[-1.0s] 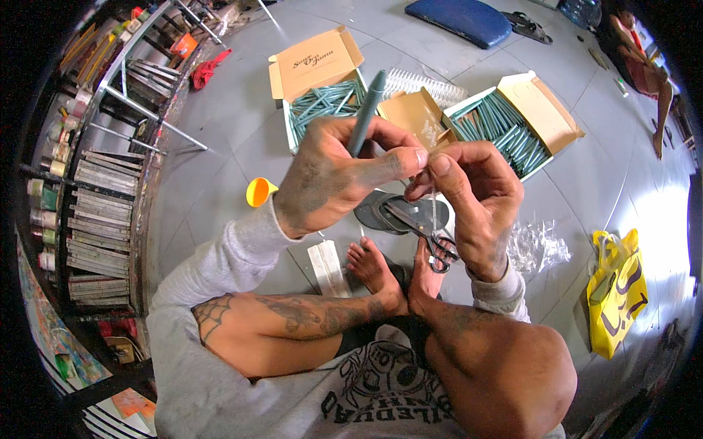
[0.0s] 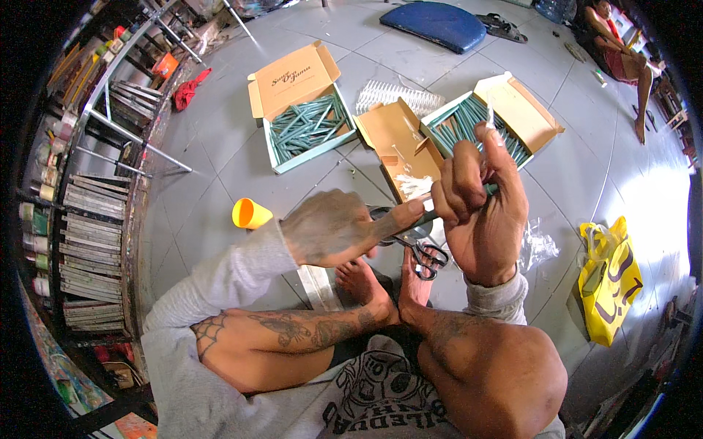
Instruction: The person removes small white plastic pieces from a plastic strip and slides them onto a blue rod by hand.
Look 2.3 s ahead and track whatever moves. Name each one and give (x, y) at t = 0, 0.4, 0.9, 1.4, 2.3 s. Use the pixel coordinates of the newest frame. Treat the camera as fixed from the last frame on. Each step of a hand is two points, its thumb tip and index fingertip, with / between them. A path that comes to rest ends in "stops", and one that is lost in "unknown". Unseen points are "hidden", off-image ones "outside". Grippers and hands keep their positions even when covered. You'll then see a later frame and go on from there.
teal-blue pen-like rod: (431, 214) (434, 203) (375, 176) (391, 162) (380, 137)
clear whitish plastic strip: (490, 121) (500, 120) (452, 165) (458, 141) (408, 168)
left hand: (404, 238)/(397, 209) (419, 235)/(428, 207) (372, 138)/(406, 147) (371, 137)/(397, 115) (352, 140)/(371, 107)
right hand: (499, 133)/(476, 131) (507, 138)/(489, 128) (497, 156)/(493, 157) (478, 179)/(481, 163) (411, 185)/(405, 184)

